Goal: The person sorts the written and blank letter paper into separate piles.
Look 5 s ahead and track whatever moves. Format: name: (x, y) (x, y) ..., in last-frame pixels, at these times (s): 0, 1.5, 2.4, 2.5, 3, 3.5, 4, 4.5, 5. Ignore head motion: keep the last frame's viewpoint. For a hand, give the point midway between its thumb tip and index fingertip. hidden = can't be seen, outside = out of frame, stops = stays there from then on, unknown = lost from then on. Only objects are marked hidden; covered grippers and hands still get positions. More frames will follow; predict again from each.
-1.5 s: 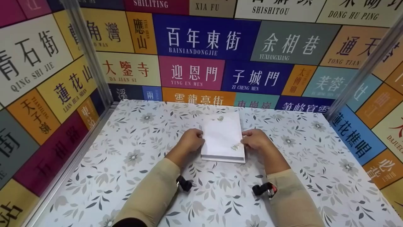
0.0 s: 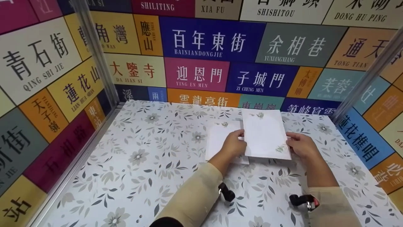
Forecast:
blank floral letter paper: (265, 133) (280, 147) (287, 149) stops
left hand: (247, 134) (263, 145) (242, 128) (236, 126) (219, 122) (215, 122) (226, 139) (226, 144) (225, 146)
right hand: (290, 134) (300, 146) (281, 130) (276, 129) (256, 124) (247, 125) (237, 139) (236, 145) (237, 148)

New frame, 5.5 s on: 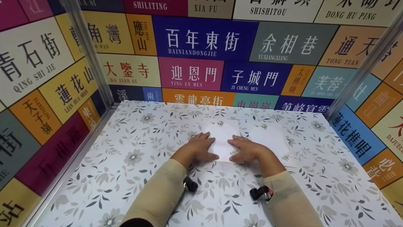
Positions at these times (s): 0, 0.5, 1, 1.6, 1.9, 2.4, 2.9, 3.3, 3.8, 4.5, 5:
blank floral letter paper: (222, 140) (222, 140) (222, 140) (222, 138) (223, 137) (222, 135) (228, 131) (238, 132) (261, 133) (271, 142) (272, 144)
left hand: (221, 145) (220, 143) (220, 143) (220, 139) (214, 133) (208, 131) (213, 128) (222, 129) (242, 134) (256, 142) (260, 144)
right hand: (233, 146) (235, 144) (235, 145) (236, 140) (242, 134) (243, 132) (249, 129) (261, 130) (284, 134) (295, 141) (295, 144)

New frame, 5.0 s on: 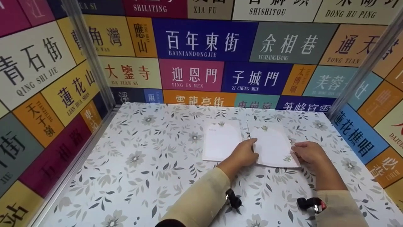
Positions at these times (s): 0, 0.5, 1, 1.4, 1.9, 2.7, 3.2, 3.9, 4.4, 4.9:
left hand: (261, 144) (258, 139) (233, 131) (214, 128) (215, 130) (220, 145) unknown
right hand: (296, 144) (289, 135) (266, 130) (249, 127) (241, 128) (236, 147) (236, 146) (236, 146) (237, 146) (238, 144)

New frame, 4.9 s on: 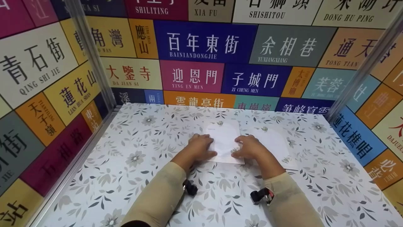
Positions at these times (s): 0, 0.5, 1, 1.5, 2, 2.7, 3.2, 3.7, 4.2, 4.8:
written floral letter paper: (222, 140) (223, 137) (221, 134) (209, 129) (185, 130) (171, 139) stops
left hand: (219, 144) (213, 133) (206, 130) (194, 128) (170, 129) (155, 134) (158, 131) (177, 127) (201, 127) (216, 132)
right hand: (238, 145) (242, 137) (242, 134) (231, 130) (206, 132) (192, 136) (194, 135) (211, 132) (231, 131) (240, 134)

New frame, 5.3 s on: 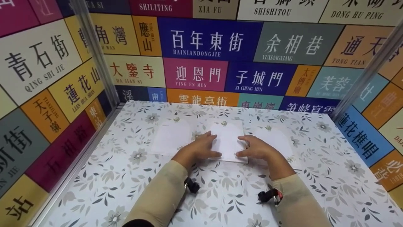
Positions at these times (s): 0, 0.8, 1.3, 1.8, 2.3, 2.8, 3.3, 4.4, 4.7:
blank floral letter paper: (226, 140) (226, 141) (226, 141) (226, 141) (227, 139) (227, 139) (240, 138) (275, 144) (276, 147)
left hand: (223, 142) (221, 145) (221, 144) (221, 142) (214, 134) (213, 134) (225, 133) (259, 143) (261, 146)
right hand: (240, 142) (242, 147) (241, 146) (243, 145) (248, 139) (250, 138) (263, 138) (300, 145) (302, 150)

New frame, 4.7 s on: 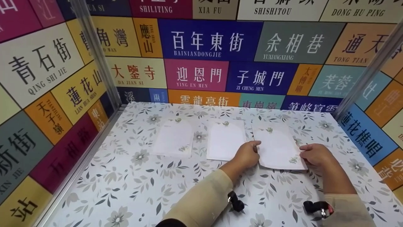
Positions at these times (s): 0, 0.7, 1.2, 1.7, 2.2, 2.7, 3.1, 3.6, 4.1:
left hand: (263, 146) (264, 147) (257, 137) (235, 128) (218, 124) (224, 134) (226, 140) stops
right hand: (304, 149) (303, 149) (287, 136) (261, 129) (247, 127) (241, 137) (240, 144) stops

